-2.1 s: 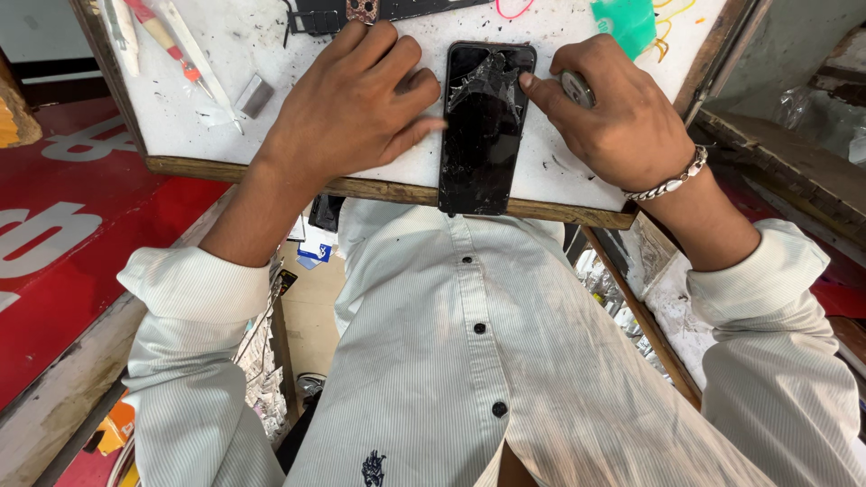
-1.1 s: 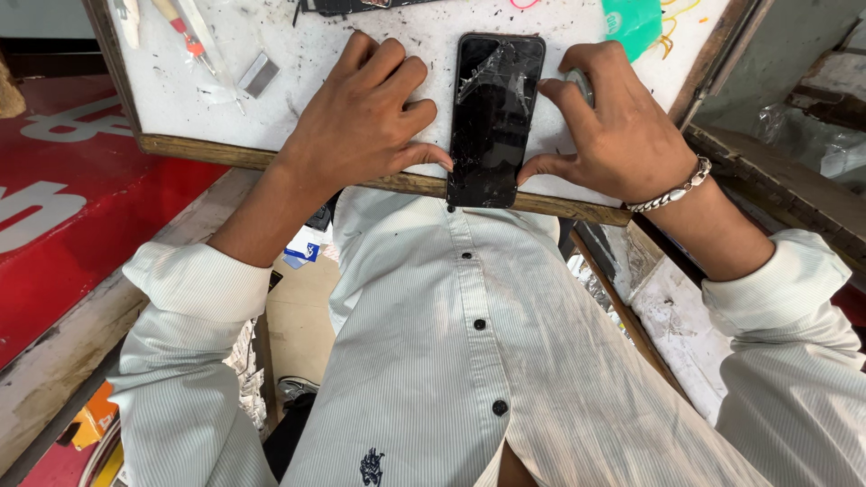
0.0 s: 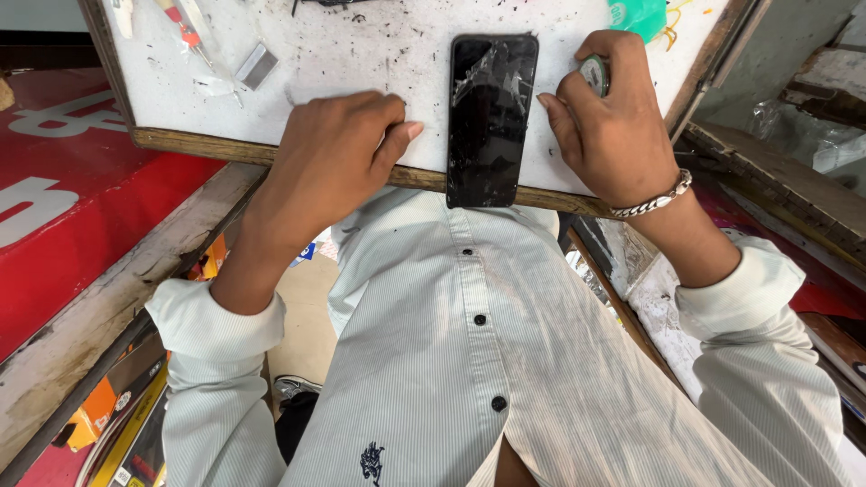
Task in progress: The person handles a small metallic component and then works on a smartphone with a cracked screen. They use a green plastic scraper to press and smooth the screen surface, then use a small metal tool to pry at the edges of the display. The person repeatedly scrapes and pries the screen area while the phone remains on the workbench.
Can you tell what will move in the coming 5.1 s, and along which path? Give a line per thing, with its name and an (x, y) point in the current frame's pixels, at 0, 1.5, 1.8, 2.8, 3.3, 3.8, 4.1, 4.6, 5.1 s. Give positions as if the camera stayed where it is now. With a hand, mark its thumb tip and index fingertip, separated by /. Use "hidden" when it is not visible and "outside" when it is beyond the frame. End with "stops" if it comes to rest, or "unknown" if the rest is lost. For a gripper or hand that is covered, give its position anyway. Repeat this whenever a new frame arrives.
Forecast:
small wire spool with green and white label: (594, 76) (586, 96) (584, 97) (605, 118) (593, 129) (595, 128) (596, 130) (605, 133) (612, 140)
left hand: (416, 126)/(388, 137) (387, 178)/(403, 160) (384, 98)/(394, 47) (472, 229)/(406, 167) (469, 232)/(404, 173) (465, 230)/(407, 173) (433, 153)/(389, 156) (440, 137)/(403, 182) (453, 126)/(424, 154)
right hand: (549, 105)/(573, 100) (545, 113)/(570, 109) (548, 114)/(561, 105) (549, 151)/(536, 104) (531, 224)/(535, 106) (531, 220)/(533, 105) (534, 220)/(531, 107) (530, 221)/(537, 106) (516, 214)/(545, 105)

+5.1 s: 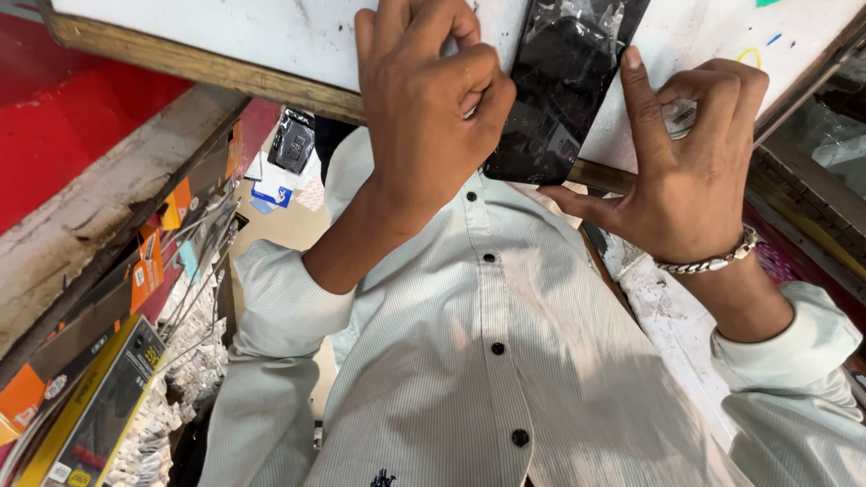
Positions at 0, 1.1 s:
small wire spool with green and white label: (678, 116) (653, 113)
left hand: (501, 76)/(463, 109) (497, 54)/(468, 80)
right hand: (552, 194)/(628, 63) outside

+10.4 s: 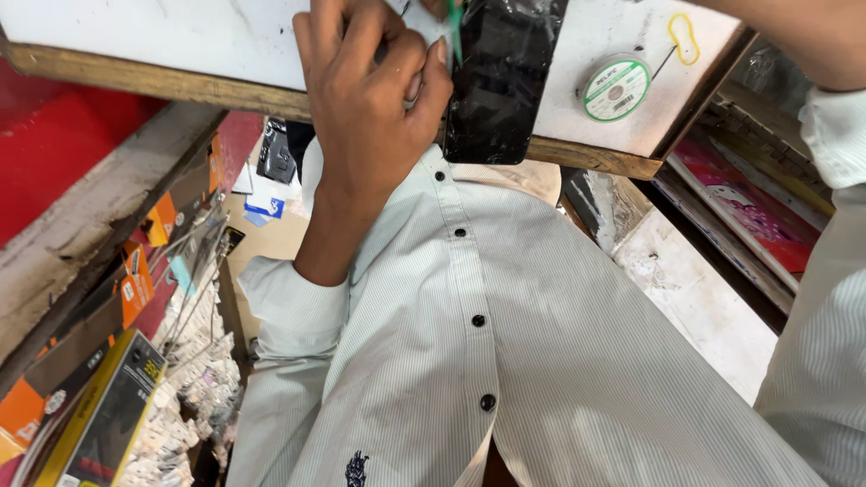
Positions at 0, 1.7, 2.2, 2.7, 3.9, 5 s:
left hand: (433, 55)/(415, 69) (425, 68)/(409, 74) (395, 85)/(396, 74) (433, 103)/(398, 106) (428, 32)/(381, 95) (431, 80)/(419, 111)

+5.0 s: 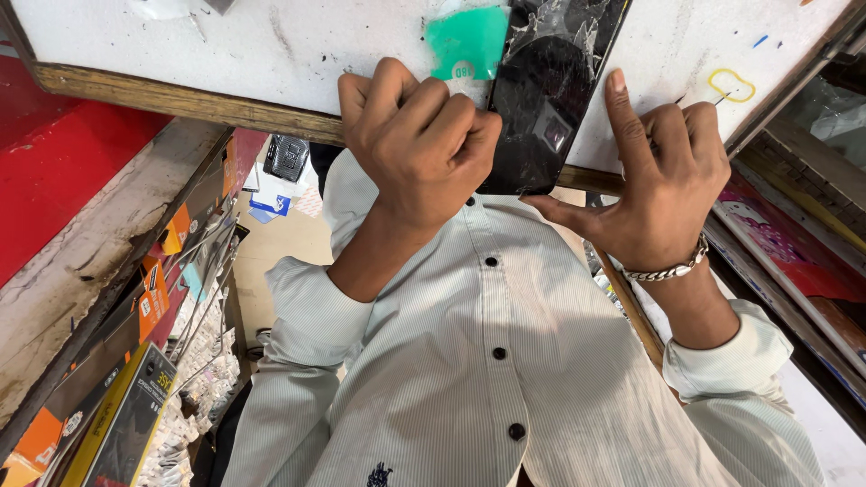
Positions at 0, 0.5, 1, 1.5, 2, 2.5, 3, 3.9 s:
black smartphone with cracked screen: (547, 89) (541, 93) (541, 88) (542, 91) (539, 90) (537, 91) (534, 94) (529, 90)
left hand: (466, 105)/(454, 137) (463, 117)/(446, 150) (464, 105)/(445, 143) (460, 99)/(445, 136) (458, 96)/(443, 138) (455, 83)/(442, 132) (469, 92)/(454, 132) (467, 103)/(445, 146)
right hand: (528, 204)/(614, 79) (528, 208)/(611, 84) (523, 199)/(593, 102) (520, 200)/(586, 118) (519, 197)/(581, 129) (520, 198)/(572, 139) (512, 196)/(580, 139) (511, 194)/(582, 131)

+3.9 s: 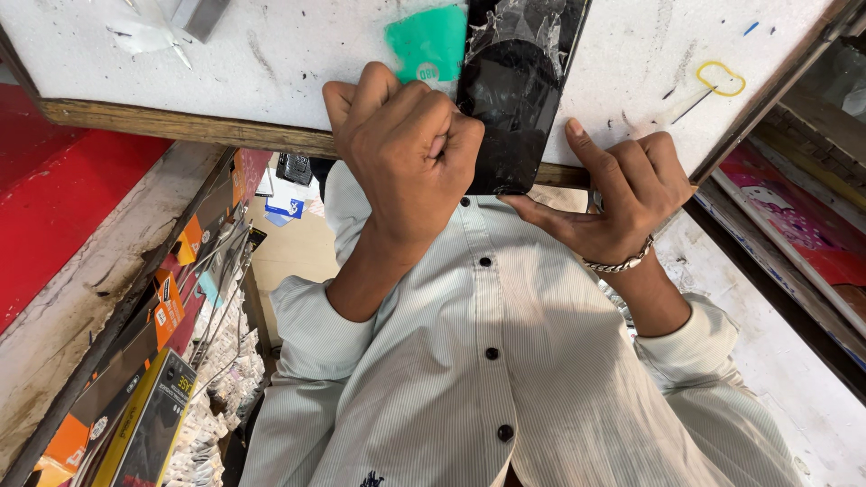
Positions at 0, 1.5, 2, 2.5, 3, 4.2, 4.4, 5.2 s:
black smartphone with cracked screen: (516, 92) (516, 80) (517, 79) (516, 78) (520, 74) (517, 70) (530, 71) (530, 67)
small wire spool with green and white label: hidden (599, 189) (601, 188) (600, 189) (653, 159) hidden hidden hidden
left hand: (456, 107)/(435, 151) (485, 192)/(438, 134) (485, 193)/(438, 140) (484, 196)/(435, 132) (457, 87)/(409, 132) (480, 173)/(463, 68) (493, 174)/(463, 81) (491, 171)/(454, 80)
right hand: (508, 194)/(576, 128) (508, 187)/(581, 117) (507, 184)/(587, 112) (508, 187)/(580, 119) (609, 101)/(617, 107) (502, 190)/(575, 93) (540, 183)/(601, 77) (543, 184)/(587, 102)

